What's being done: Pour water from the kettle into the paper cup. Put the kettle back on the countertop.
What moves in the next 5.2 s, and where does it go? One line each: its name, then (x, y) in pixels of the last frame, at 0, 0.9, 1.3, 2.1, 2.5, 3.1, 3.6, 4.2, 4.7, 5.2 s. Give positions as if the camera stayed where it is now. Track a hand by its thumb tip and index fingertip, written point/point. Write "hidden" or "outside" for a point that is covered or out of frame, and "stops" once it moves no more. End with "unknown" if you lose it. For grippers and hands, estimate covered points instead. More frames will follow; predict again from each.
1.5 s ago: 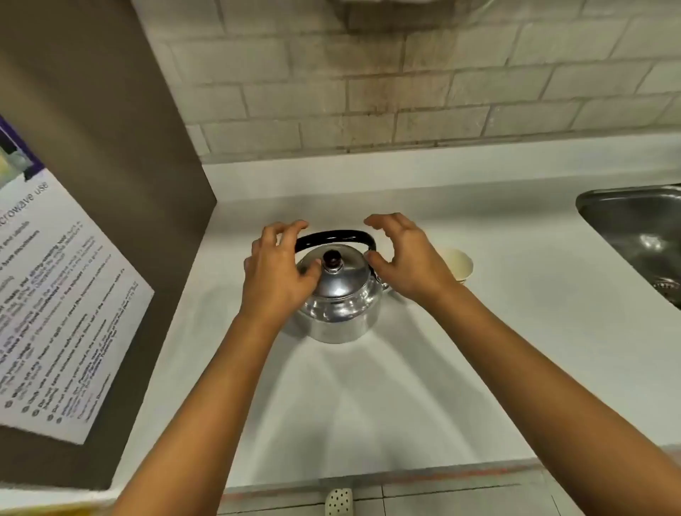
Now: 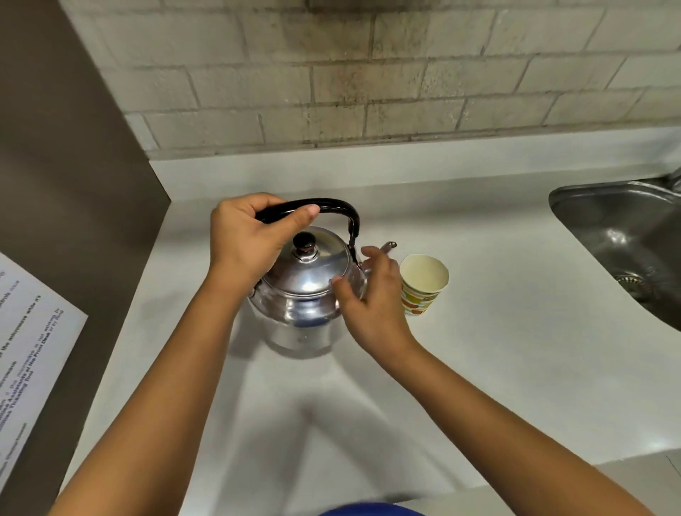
silver kettle with black handle: (306, 287) (339, 270) (338, 265) (336, 260) (335, 260) (335, 259) (335, 257) (335, 257) (333, 259) (327, 272)
left hand: (317, 205)/(304, 210) (407, 192)/(379, 193) (425, 189)/(393, 186) (436, 193)/(403, 186) (436, 194)/(403, 185) (438, 194)/(404, 183) (440, 192)/(405, 181) (441, 192)/(406, 181) (438, 195)/(403, 184) (381, 185)/(360, 186)
right hand: (334, 280)/(358, 250) (343, 291)/(377, 261) (345, 281)/(377, 257) (343, 276)/(371, 256) (342, 274)/(371, 254) (342, 274)/(371, 253) (343, 271)/(372, 252) (342, 271)/(370, 251) (343, 274)/(372, 254) (366, 272)/(395, 250)

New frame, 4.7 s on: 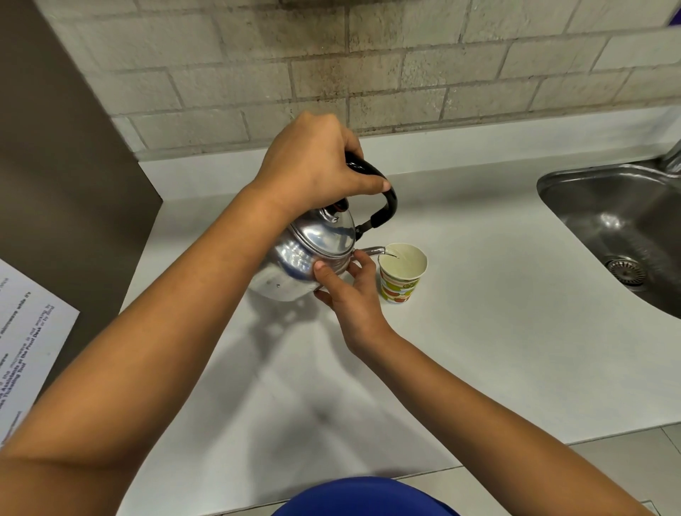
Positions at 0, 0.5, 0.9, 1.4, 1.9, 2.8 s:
silver kettle with black handle: (304, 248) (298, 261) (291, 268) (271, 290) (273, 304) (274, 307)
left hand: (397, 181)/(366, 172) (341, 174)/(323, 176) (298, 171)/(283, 175) (263, 206)/(252, 209) (269, 230)/(259, 232) (260, 240)/(257, 223)
right hand: (315, 262)/(346, 243) (338, 260)/(368, 238) (325, 186)/(315, 161) (291, 212)/(276, 196) (295, 236)/(281, 221) (289, 248)/(284, 224)

